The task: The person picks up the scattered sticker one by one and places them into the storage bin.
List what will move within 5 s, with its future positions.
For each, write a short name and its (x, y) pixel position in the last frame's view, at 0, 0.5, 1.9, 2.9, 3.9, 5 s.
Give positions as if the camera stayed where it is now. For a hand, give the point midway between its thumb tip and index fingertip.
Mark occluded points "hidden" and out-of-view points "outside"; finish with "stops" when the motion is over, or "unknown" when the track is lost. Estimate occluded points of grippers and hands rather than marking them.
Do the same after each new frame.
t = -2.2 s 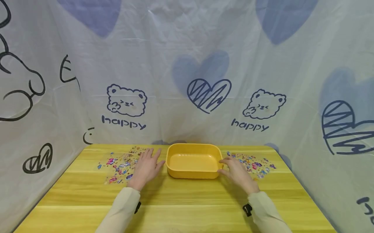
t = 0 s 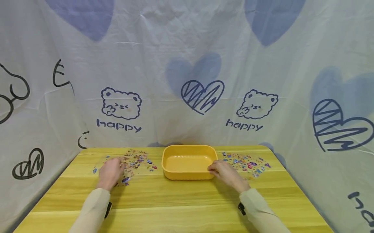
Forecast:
clear sticker sheet with a large pink figure: (105, 165) (107, 165) (105, 166) (107, 167) (110, 158) (155, 146)
left hand: (126, 165) (110, 169) (102, 169) (98, 165) (101, 147) (143, 136)

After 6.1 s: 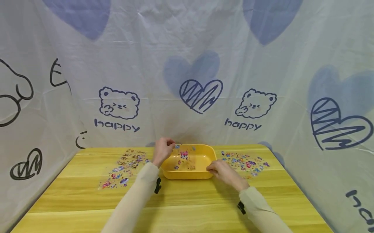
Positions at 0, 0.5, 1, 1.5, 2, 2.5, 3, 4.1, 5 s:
clear sticker sheet with a large pink figure: (184, 157) (192, 163) stops
left hand: (175, 143) (182, 151) (185, 152) (185, 152) (186, 152) (181, 152) (174, 152) (156, 157) (130, 159)

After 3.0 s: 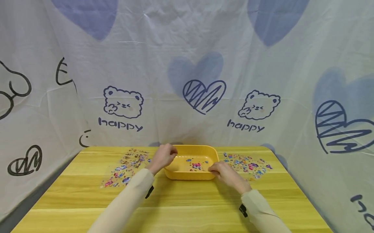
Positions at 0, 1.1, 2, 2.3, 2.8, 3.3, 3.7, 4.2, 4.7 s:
left hand: (177, 152) (158, 156) (132, 158) (125, 157) (116, 158) (114, 162) (115, 164) (116, 165) (116, 167)

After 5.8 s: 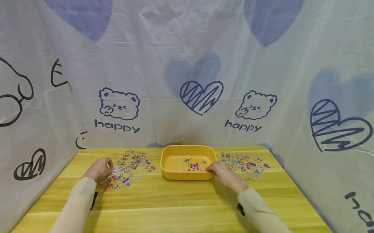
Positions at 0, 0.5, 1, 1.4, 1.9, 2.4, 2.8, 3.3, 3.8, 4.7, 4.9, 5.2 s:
clear sticker sheet with pink and blue figures: (118, 178) (120, 175) (123, 173) (130, 167) (134, 160) (142, 151) (154, 149) (171, 153) (178, 155) (188, 163) (190, 163) (190, 165)
left hand: (114, 168) (114, 162) (118, 155) (122, 151) (123, 146) (132, 140) (142, 139) (158, 140) (167, 142) (179, 152) stops

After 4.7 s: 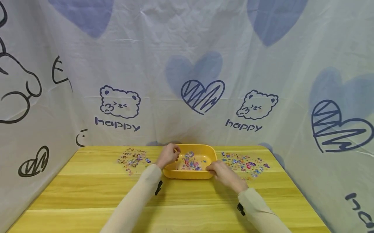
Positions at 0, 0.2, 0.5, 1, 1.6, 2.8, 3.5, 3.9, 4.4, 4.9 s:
left hand: (180, 151) (181, 152) (179, 152) (176, 151) (169, 150) (143, 148) (121, 153) (120, 156) (123, 161) (122, 164)

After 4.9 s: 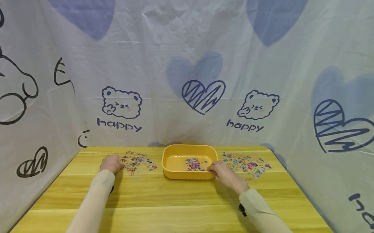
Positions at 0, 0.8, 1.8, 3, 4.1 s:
clear sticker sheet with small brown figures: (132, 160) (131, 159) (130, 161) (132, 153) (148, 140)
left hand: (124, 164) (123, 162) (122, 162) (121, 151) (136, 137)

